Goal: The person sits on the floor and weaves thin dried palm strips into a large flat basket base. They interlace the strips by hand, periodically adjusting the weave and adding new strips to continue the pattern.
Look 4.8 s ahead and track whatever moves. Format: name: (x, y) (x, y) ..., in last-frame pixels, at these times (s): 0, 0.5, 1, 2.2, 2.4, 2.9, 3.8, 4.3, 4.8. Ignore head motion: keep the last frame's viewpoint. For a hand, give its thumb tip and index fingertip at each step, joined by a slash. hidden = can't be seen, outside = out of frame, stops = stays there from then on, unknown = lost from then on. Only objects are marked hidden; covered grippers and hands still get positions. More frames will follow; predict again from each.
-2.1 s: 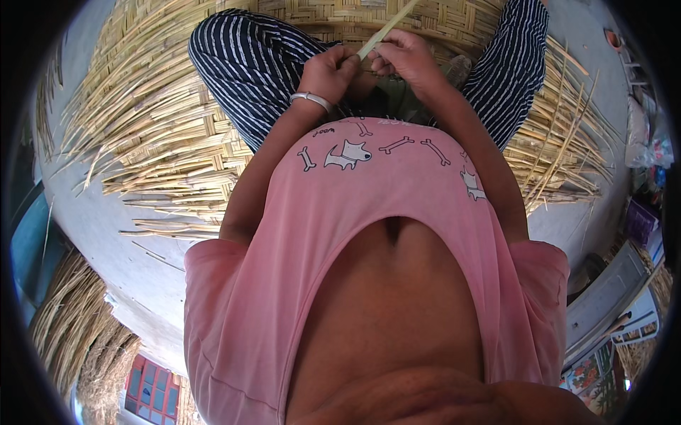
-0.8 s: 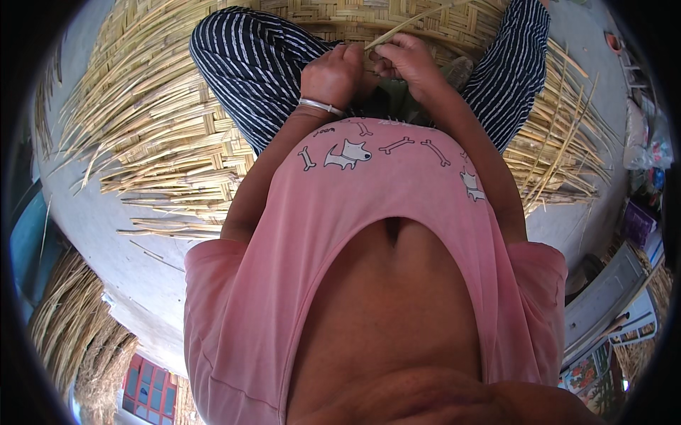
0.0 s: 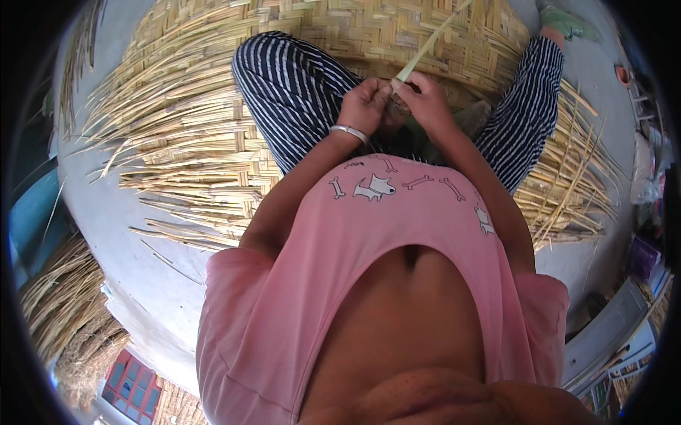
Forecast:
long pale dried palm strip: (408, 70) (409, 67) (383, 64) (379, 96) (369, 92) (365, 82) (385, 38) (374, 63) (372, 74)
left hand: (388, 91)/(390, 95) (407, 110)/(405, 109) (399, 83)/(397, 84) (345, 59)/(350, 56) (330, 48)/(335, 44) (319, 37)/(334, 32) (367, 29)/(378, 30) (322, 24)/(339, 22) (296, 23)/(312, 19)
right hand: (392, 80)/(393, 85) (408, 76)/(397, 79) (399, 91)/(398, 92) (400, 126)/(401, 137) (400, 133)/(403, 144) (401, 128)/(401, 139) (392, 49)/(380, 51) (396, 85)/(393, 91) (421, 120)/(418, 126)

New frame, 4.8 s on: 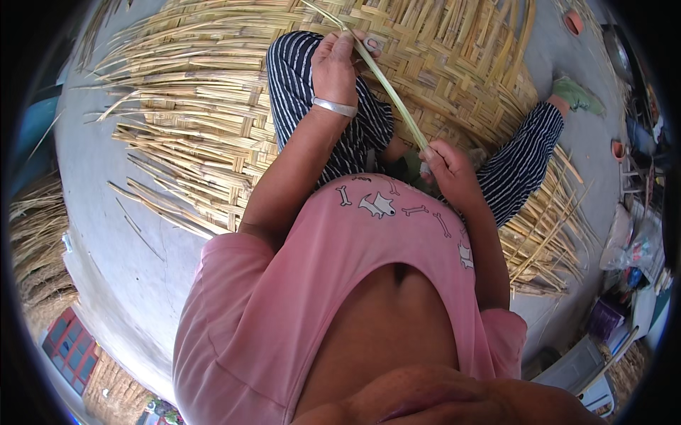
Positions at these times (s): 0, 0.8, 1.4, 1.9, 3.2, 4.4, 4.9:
long pale dried palm strip: (396, 100) (422, 90) (413, 102) (410, 104) (398, 114) stops
left hand: (347, 33)/(362, 35) (411, 78)/(409, 77) (406, 92)/(408, 97) (398, 96)/(408, 98) (360, 63)/(371, 64) (392, 94)/(401, 97) (382, 86)/(393, 89)
right hand: (426, 152)/(420, 157) (418, 105)/(423, 99) (416, 106)/(420, 102) (414, 111)/(417, 109) (420, 156)/(421, 158) (403, 119)/(407, 116) (404, 133)/(407, 130)

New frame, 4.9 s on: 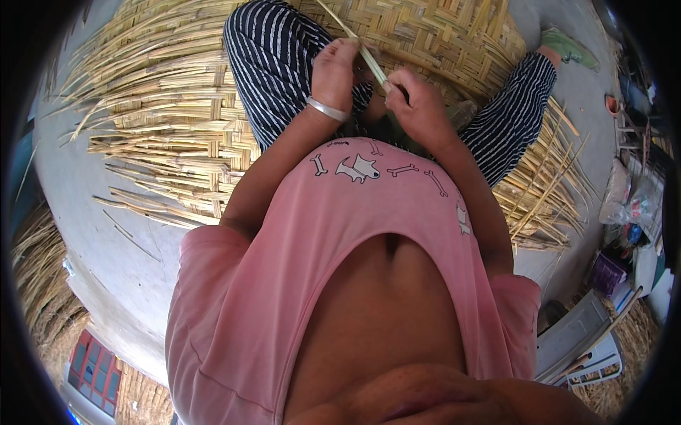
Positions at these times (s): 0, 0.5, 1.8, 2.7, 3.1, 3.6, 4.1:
long pale dried palm strip: (375, 68) (382, 64) (361, 74) (377, 87) (370, 79) (390, 79) (406, 94)
left hand: (354, 42)/(366, 44) (374, 53)/(380, 59) (324, 26)/(335, 29) (313, 20)/(322, 19) (302, 15)/(308, 14) (284, 3)/(308, 7) (416, 109)/(417, 105)
right hand: (385, 90)/(387, 86) (381, 74)/(385, 71) (389, 112)/(388, 114) (415, 133)/(415, 137) (422, 145)/(424, 151) (424, 126)/(424, 137) (424, 111)/(411, 127)

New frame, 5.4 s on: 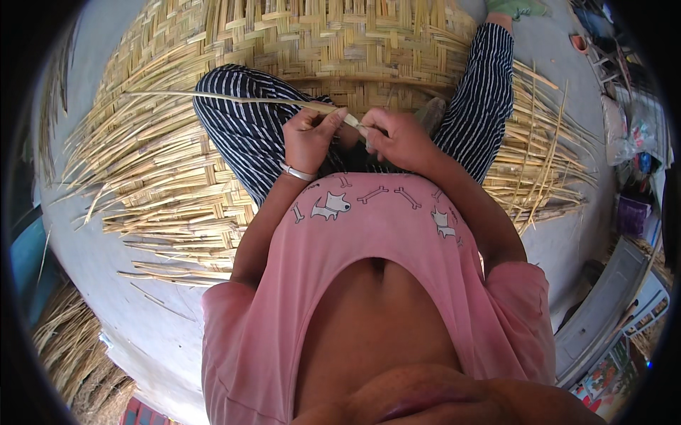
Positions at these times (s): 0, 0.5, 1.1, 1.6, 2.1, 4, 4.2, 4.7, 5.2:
long pale dried palm strip: (352, 121) (348, 122) (354, 125) (381, 133) (347, 1) hidden (574, 63) (504, 98) (469, 65)
left hand: (342, 111)/(339, 112) (298, 93)/(295, 93) (263, 84)/(260, 91) (183, 105)/(183, 116) (417, 62)/(418, 55) unknown
right hand: (362, 132)/(364, 134) (386, 150)/(387, 147) (410, 158)/(412, 154) (442, 160)/(443, 157) (376, 19)/(377, 15) unknown

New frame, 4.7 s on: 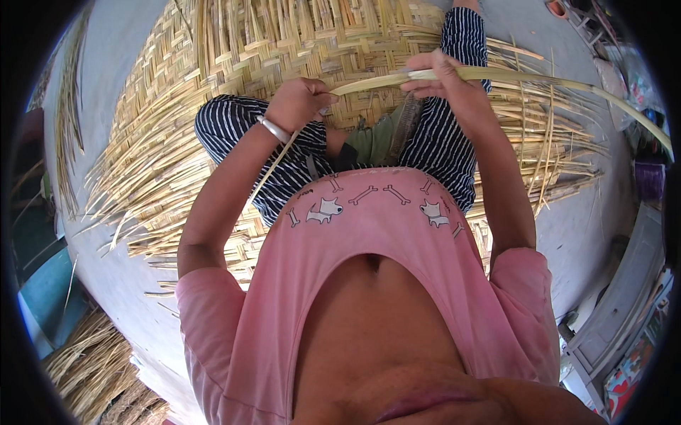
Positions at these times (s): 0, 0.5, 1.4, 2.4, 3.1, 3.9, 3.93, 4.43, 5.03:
long pale dried palm strip: (468, 73) (431, 51) (363, 76) (354, 113) (353, 99) (353, 111) (353, 111) (351, 92) (349, 30)
left hand: (335, 100)/(327, 103) (331, 93)/(325, 97) (344, 91)/(344, 89) (338, 119)/(338, 113) (336, 107)/(334, 109) (319, 123)/(318, 124) (318, 122)/(316, 123) (306, 103)/(307, 103) (299, 39)/(296, 38)
right hand: (436, 52)/(408, 63) (487, 26)/(463, 32) (381, 74)/(377, 59) (363, 116)/(369, 106) (370, 91)/(371, 84) (386, 105)/(387, 100) (385, 107)/(387, 102) (396, 89)/(400, 84) (397, 30)/(399, 31)

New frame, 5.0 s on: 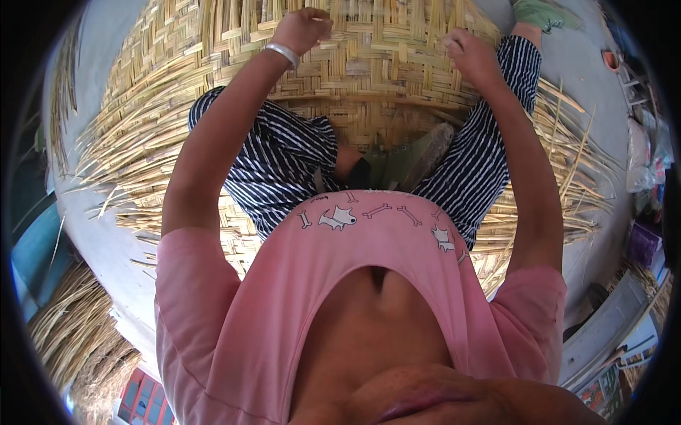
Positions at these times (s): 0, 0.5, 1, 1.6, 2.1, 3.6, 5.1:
long pale dried palm strip: (392, 28) (519, 108) (444, 12) (441, 19) (441, 22) (446, 18) (419, 5)
left hand: (329, 24)/(326, 22) (314, 13)/(320, 4) outside outside outside outside outside
right hand: (447, 43)/(448, 44) (431, 11)/(432, 10) outside (432, 4)/(423, 4) outside (420, 4)/(413, 5) (442, 13)/(448, 17)

